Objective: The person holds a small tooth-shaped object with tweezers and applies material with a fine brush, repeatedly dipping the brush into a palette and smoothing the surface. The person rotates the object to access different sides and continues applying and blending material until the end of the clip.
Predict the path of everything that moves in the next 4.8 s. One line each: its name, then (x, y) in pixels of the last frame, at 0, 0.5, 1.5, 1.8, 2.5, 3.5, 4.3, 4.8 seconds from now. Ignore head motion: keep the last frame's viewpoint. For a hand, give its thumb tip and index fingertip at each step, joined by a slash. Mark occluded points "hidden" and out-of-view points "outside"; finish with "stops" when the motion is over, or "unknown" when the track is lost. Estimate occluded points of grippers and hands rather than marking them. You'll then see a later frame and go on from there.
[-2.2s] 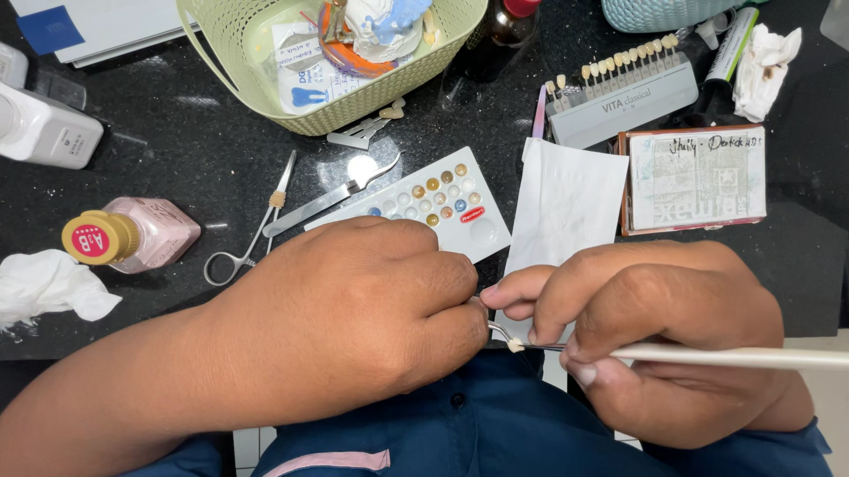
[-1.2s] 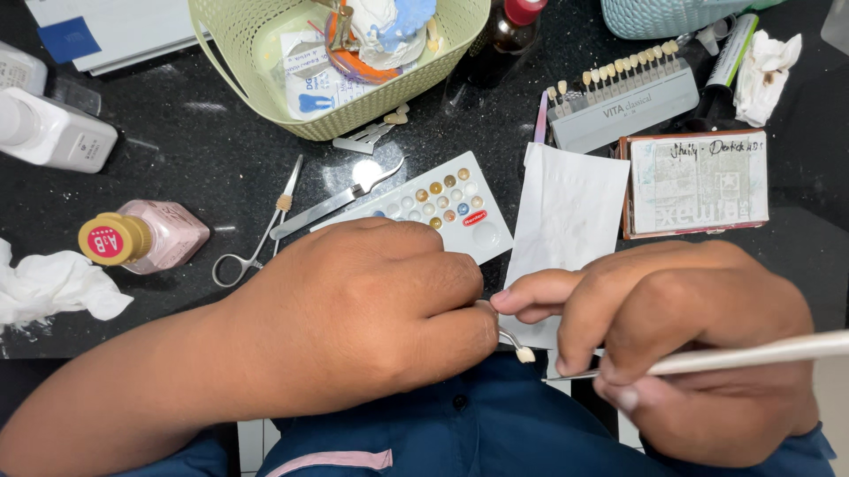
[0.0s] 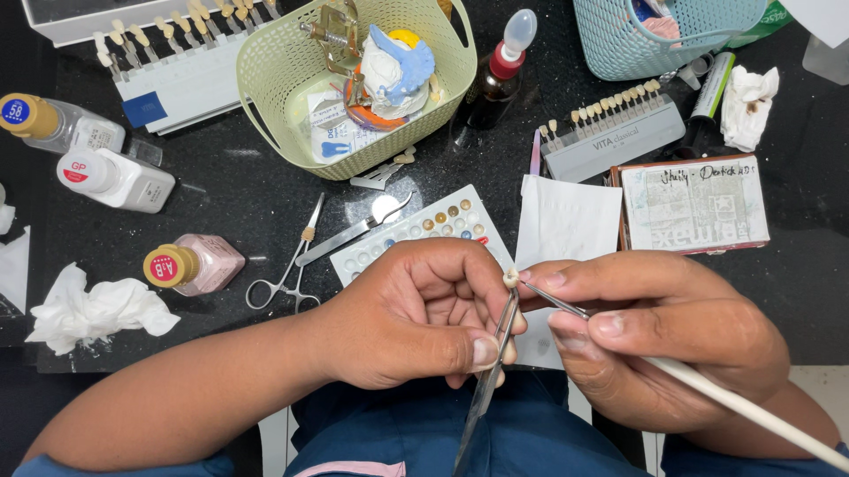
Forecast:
small ceramic tooth crown: (511, 278) (488, 259) (490, 241) (492, 240) (348, 153) (376, 158) (425, 199) (433, 195)
metal tweezers with curved tips: (487, 378) (463, 353) (465, 324) (467, 321) (380, 232) (390, 230) (421, 267) (430, 261)
fine brush with white handle: (696, 382) (658, 354) (642, 317) (640, 316) (519, 200) (518, 200) (512, 237) (518, 235)
left hand: (489, 348)/(497, 322) (463, 326)/(473, 300) (466, 299)/(475, 276) (465, 295)/(473, 275) (365, 213)/(357, 198) (380, 215)/(376, 197) (422, 250)/(411, 232) (432, 244)/(419, 226)
right hand: (565, 342)/(604, 308) (537, 317)/(572, 284) (535, 289)/(565, 255) (537, 287)/(566, 259) (451, 212)/(449, 203) (449, 209)/(447, 201) (456, 228)/(463, 207) (462, 222)/(469, 199)

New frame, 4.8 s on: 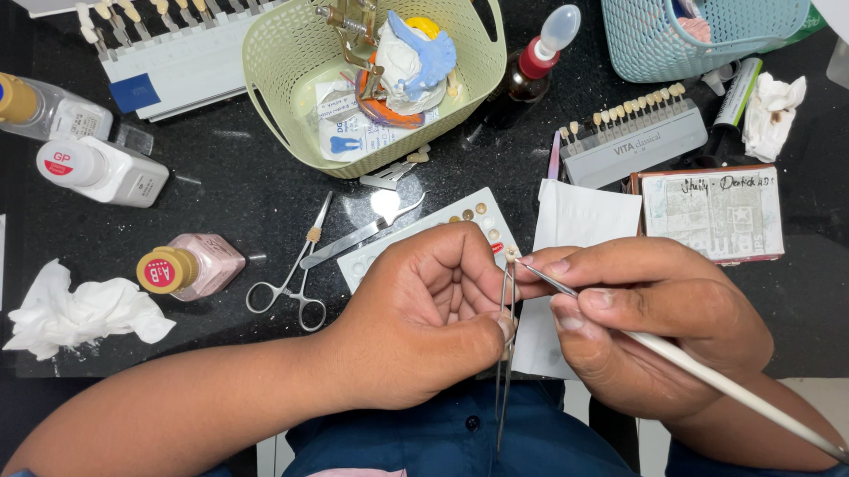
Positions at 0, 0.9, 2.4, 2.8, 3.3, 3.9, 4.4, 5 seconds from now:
small ceramic tooth crown: (512, 254) (514, 258) (519, 269) (519, 269) (531, 277) (545, 294) (540, 299) (542, 304)
metal tweezers with curved tips: (505, 358) (503, 359) (505, 367) (504, 368) (510, 387) (527, 395) (519, 398) (520, 401)
fine brush with white handle: (687, 363) (691, 371) (694, 388) (696, 391) (718, 397) (731, 415) (702, 433) (709, 436)
left hand: (507, 329)/(490, 302) (506, 330)/(492, 304) (510, 342)/(497, 313) (511, 344)/(497, 314) (509, 359)/(508, 329) (524, 369)/(519, 342) (518, 376)/(515, 346) (518, 377)/(512, 351)
right hand: (565, 310)/(595, 287) (561, 317)/(591, 290) (567, 331)/(599, 305) (567, 330)/(601, 304) (596, 348)/(635, 329) (602, 363)/(632, 331) (616, 380)/(556, 334) (610, 374)/(629, 341)

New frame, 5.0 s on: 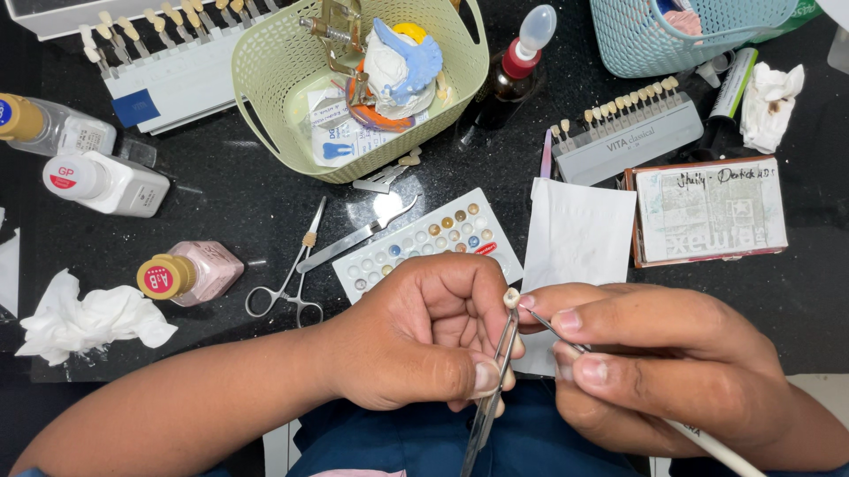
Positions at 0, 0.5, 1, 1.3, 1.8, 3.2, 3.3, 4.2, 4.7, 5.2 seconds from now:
small ceramic tooth crown: (511, 299) (513, 302) (517, 304) (517, 306) (515, 309) (511, 299) (510, 301) (496, 286) stops
metal tweezers with curved tips: (490, 395) (491, 394) (494, 397) (493, 399) (492, 406) (487, 402) (487, 402) (485, 380) (485, 371) (484, 373)
fine brush with white handle: (674, 424) (678, 420) (690, 426) (687, 430) (684, 439) (661, 431) (659, 429) (637, 415) (627, 406) (637, 392)
left hand: (488, 371)/(482, 346) (491, 373)/(487, 343) (491, 376)/(489, 347) (492, 379)/(493, 347) (493, 382)/(494, 353) (491, 375)/(489, 343) (491, 375)/(489, 343) (486, 356)/(474, 326) stops
right hand: (583, 366)/(593, 333) (580, 380)/(595, 335) (551, 365)/(597, 352) (555, 365)/(600, 355) (557, 380)/(602, 369) (544, 384)/(583, 362) (542, 383)/(579, 359) (531, 369)/(555, 346) (516, 354)/(540, 333) (533, 359)/(554, 327)

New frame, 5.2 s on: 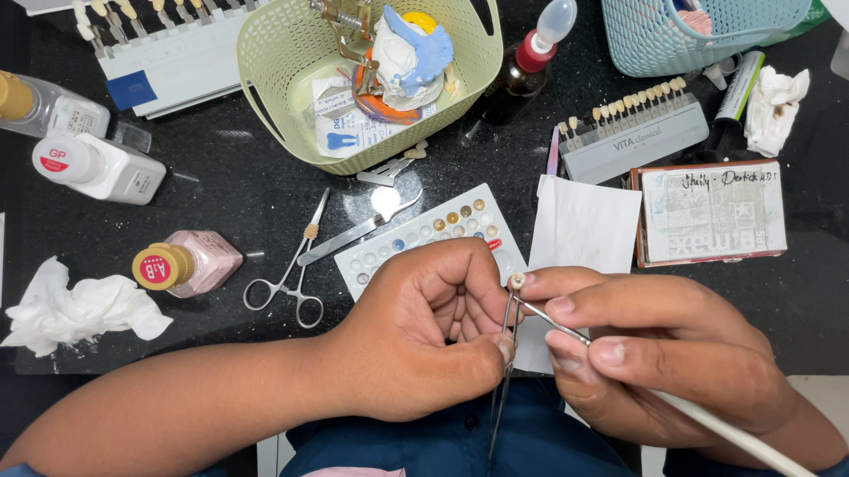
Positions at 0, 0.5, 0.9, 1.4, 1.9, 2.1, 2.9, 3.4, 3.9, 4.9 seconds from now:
small ceramic tooth crown: (516, 282) (520, 282) (512, 277) (511, 276) (513, 277) (515, 276) (512, 271) (510, 268) (507, 262) (498, 260)
metal tweezers with curved tips: (504, 376) (505, 375) (499, 372) (500, 371) (501, 372) (501, 370) (501, 357) (501, 317) (499, 304) (486, 292)
fine brush with white handle: (677, 401) (685, 388) (663, 401) (661, 404) (665, 404) (665, 404) (650, 400) (646, 397) (637, 396) (609, 396)
left hand: (505, 352)/(494, 323) (509, 353)/(498, 324) (503, 347)/(489, 319) (503, 350)/(486, 317) (504, 349)/(490, 320) (506, 348)/(492, 320) (506, 341)/(490, 313) (502, 335)/(489, 312) (501, 324)/(483, 308) (488, 318)/(473, 302)
right hand: (557, 363)/(587, 330) (566, 354)/(595, 324) (563, 351)/(576, 312) (554, 359)/(587, 332) (587, 342)/(571, 292) (577, 354)/(578, 314) (539, 353)/(575, 331) (538, 341)/(558, 315) (531, 342)/(551, 320) (507, 332)/(532, 308)

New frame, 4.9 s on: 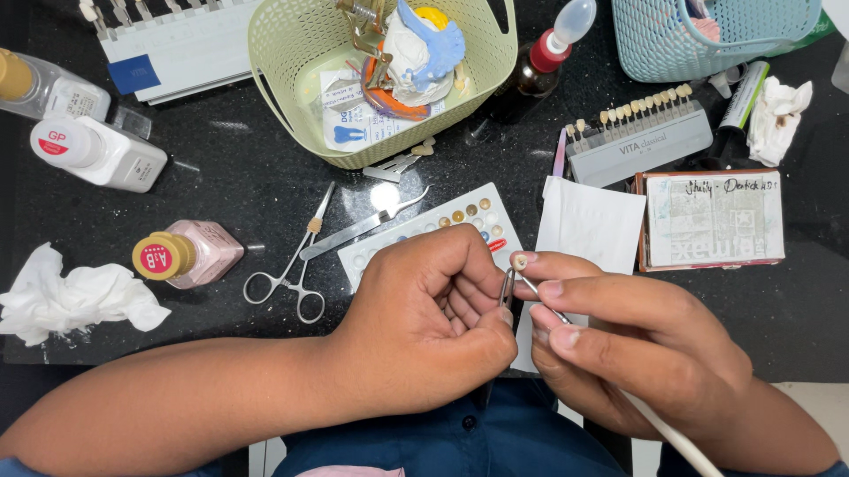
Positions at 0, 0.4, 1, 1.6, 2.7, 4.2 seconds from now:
small ceramic tooth crown: (519, 261) (516, 260) (516, 262) (515, 263) (507, 262) (533, 312)
metal tweezers with curved tips: (505, 294) (503, 293) (502, 294) (499, 295) (488, 290) (515, 316)
fine brush with white handle: (641, 407) (630, 409) (628, 412) (626, 415) (609, 425) (706, 457)
left hand: (507, 321)/(491, 304) (505, 317)/(488, 303) (502, 317)/(487, 305) (497, 318)/(482, 305) (488, 310)/(468, 298) (513, 335)/(495, 326)
right hand: (527, 336)/(562, 312) (524, 342)/(551, 319) (524, 337)/(554, 320) (526, 342)/(549, 319) (524, 341)/(532, 314) (590, 395)/(625, 369)

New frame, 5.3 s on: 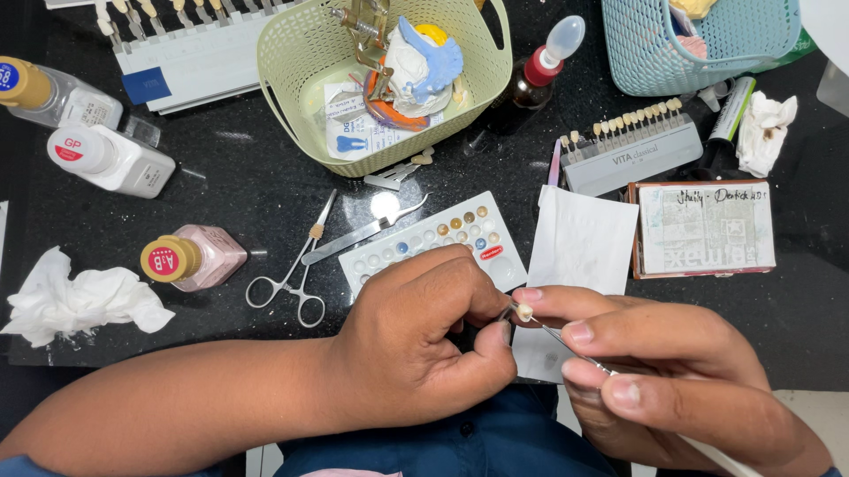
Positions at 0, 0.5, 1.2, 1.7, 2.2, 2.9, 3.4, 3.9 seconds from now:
small ceramic tooth crown: (524, 313) (525, 313) (525, 287) (527, 298) (529, 300) stops
fine brush with white handle: (690, 443) (695, 431) (708, 366) (705, 388) (703, 395) (699, 399) stops
left hand: (502, 330)/(486, 322) (501, 333)/(485, 321) (500, 322)/(484, 307) stops
right hand: (569, 395)/(604, 357) (579, 375)/(613, 348) (620, 343)/(640, 320) (605, 363)/(633, 335) (603, 377)/(624, 337) (593, 377)/(611, 338) (601, 378)/(624, 353) (593, 368)/(616, 338)

